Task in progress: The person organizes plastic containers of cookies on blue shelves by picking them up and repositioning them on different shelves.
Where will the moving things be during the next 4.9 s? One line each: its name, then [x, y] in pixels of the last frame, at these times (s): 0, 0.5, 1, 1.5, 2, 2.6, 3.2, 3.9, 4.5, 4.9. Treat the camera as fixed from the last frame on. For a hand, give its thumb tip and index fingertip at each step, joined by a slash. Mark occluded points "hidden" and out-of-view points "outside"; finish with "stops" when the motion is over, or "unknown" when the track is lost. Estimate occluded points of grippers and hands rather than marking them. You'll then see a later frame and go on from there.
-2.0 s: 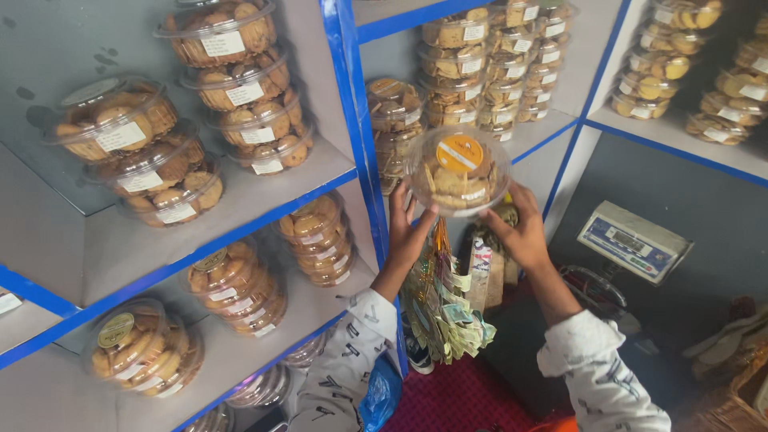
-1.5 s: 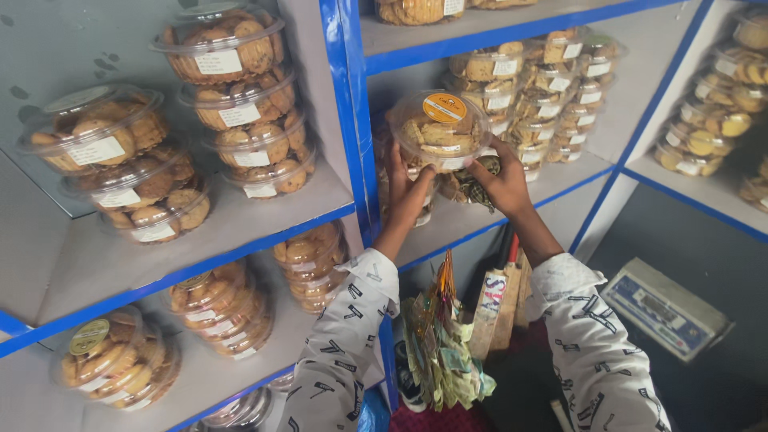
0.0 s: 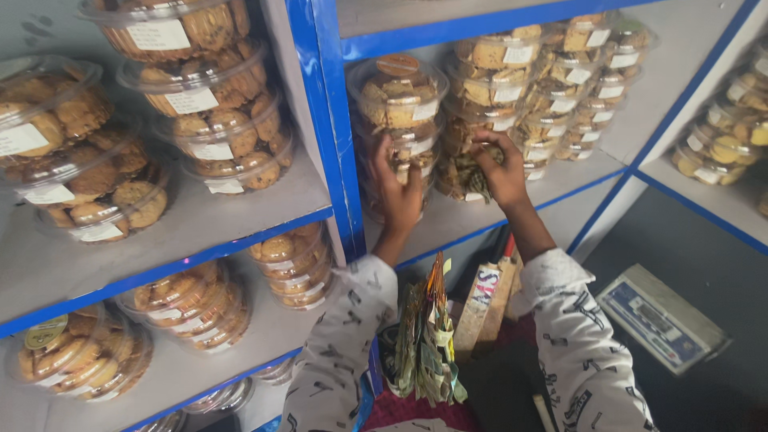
crumpled dark patterned cloth: [475, 172] [470, 425] hidden hidden hidden outside outside outside outside outside
left hand: [413, 165]/[387, 137] [404, 413]/[404, 422] outside outside [577, 313]/[580, 310] [721, 85]/[724, 77] outside outside outside [762, 114]/[754, 111]
right hand: [471, 149]/[475, 134] [470, 397]/[468, 396] outside outside [621, 353]/[622, 347] outside outside outside outside outside

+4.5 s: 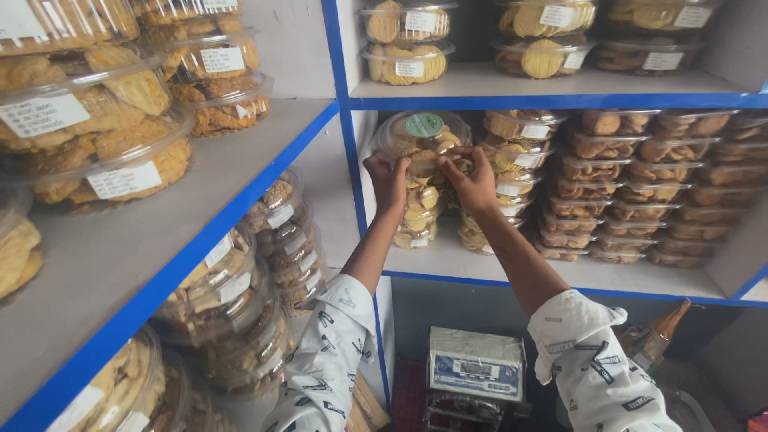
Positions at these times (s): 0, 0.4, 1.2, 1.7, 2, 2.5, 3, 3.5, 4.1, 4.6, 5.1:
round cookie container with green label: [421, 142] [459, 214] outside outside outside outside outside outside outside outside outside
crumpled dark patterned cloth: [456, 170] [496, 252] outside outside outside outside outside outside outside hidden hidden
left hand: [409, 159]/[387, 160] [414, 224]/[406, 215] [436, 419]/[421, 392] outside outside outside outside outside outside outside outside
right hand: [438, 160]/[453, 152] [481, 226]/[495, 213] outside/[566, 381] outside outside outside outside outside outside outside unknown

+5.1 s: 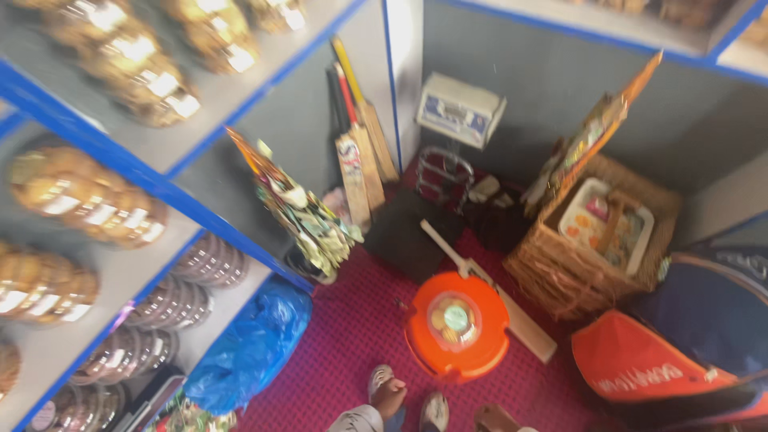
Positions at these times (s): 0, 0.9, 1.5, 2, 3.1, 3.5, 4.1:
crumpled dark patterned cloth: hidden [397, 268] [454, 104] outside outside outside outside
left hand: [409, 388]/[409, 387] [348, 233]/[354, 232] [355, 62]/[360, 57] outside outside outside outside

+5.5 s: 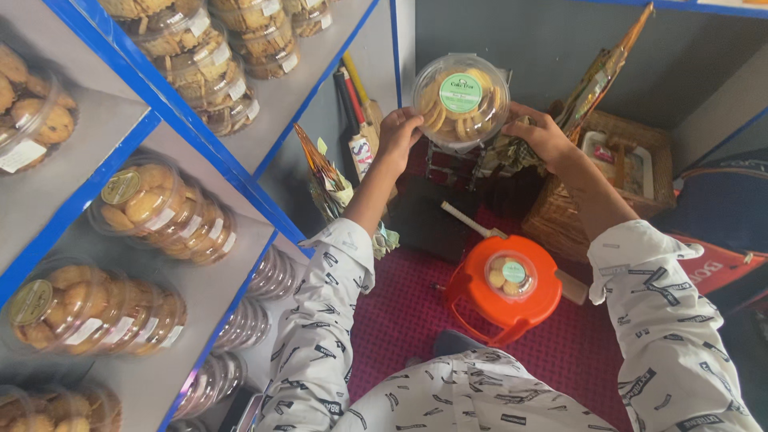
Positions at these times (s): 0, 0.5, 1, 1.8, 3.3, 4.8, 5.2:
round cookie container with green label: [461, 101] [528, 181] [551, 244] [527, 268] stops
crumpled dark patterned cloth: [508, 156] [577, 223] [602, 272] [565, 299] hidden [451, 180] [477, 39]
left hand: [425, 116]/[416, 113] [483, 195]/[475, 192] [506, 264]/[496, 260] [497, 294]/[487, 290] [513, 337]/[519, 339] [401, 133]/[405, 133] [406, 17]/[404, 18]
right hand: [497, 121]/[499, 107] [567, 192]/[562, 177] [591, 255]/[581, 245] [557, 283]/[553, 280] [570, 383]/[571, 390] [451, 161]/[448, 167] [475, 17]/[476, 20]

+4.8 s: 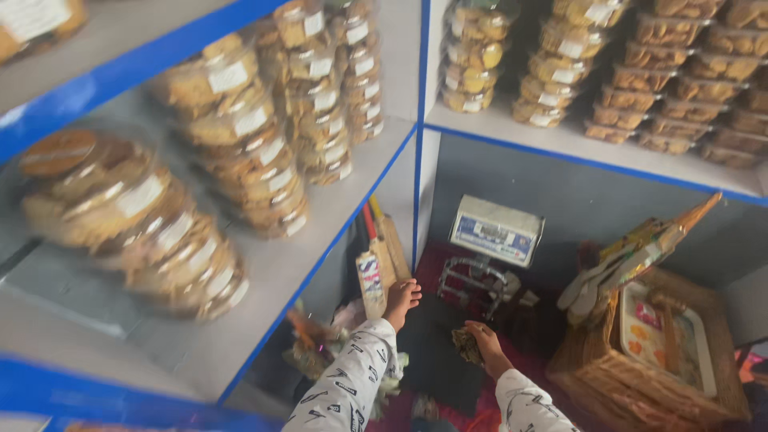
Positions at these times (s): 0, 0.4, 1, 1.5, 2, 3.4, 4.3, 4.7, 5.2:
round cookie container with green label: [479, 20] [479, 20] [480, 13] [486, 16] [476, 21] [441, 227] [541, 377] [606, 429] outside
crumpled dark patterned cloth: [467, 343] [503, 192] [493, 63] [490, 60] [487, 74] [485, 270] outside outside outside
left hand: [413, 283]/[416, 280] [427, 160]/[425, 159] [458, 44]/[455, 45] [476, 41]/[462, 42] [444, 27]/[442, 35] [414, 240]/[400, 222] [501, 385]/[480, 356] outside/[530, 413] outside
right hand: [468, 322]/[464, 322] [502, 171]/[502, 171] [493, 40]/[499, 47] [488, 37]/[495, 47] [491, 44]/[491, 55] [484, 240]/[489, 229] [592, 409]/[585, 389] outside outside

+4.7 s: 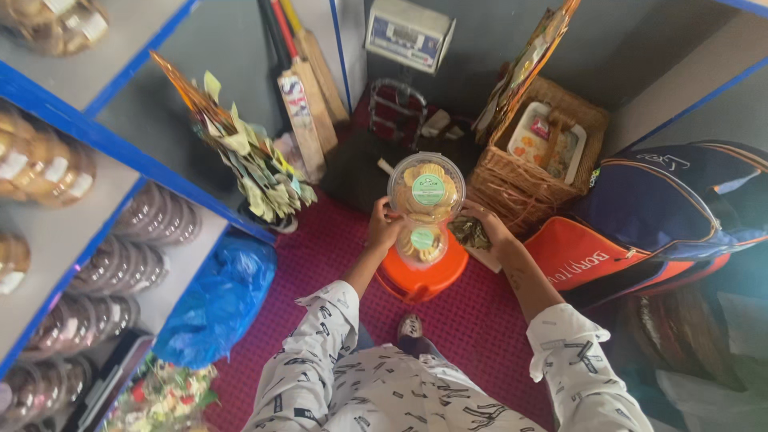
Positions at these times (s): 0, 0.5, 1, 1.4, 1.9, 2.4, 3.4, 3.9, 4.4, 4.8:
round cookie container with green label: [426, 190] [434, 216] [429, 230] [428, 232] [432, 237] [432, 237] [432, 237] hidden hidden hidden
crumpled dark patterned cloth: [470, 230] [468, 255] [455, 268] [451, 271] [451, 295] [420, 294] [385, 85] outside outside outside
left hand: [405, 216]/[390, 199] [411, 239]/[399, 223] [409, 254]/[399, 238] [408, 255]/[397, 240] [400, 259]/[389, 253] [387, 248]/[384, 244] [310, 70]/[313, 69] outside outside outside
right hand: [463, 209]/[461, 202] [466, 236]/[463, 232] [456, 248]/[453, 253] [452, 254]/[452, 253] [453, 277]/[450, 284] [413, 273]/[414, 278] [384, 60]/[389, 53] outside outside outside

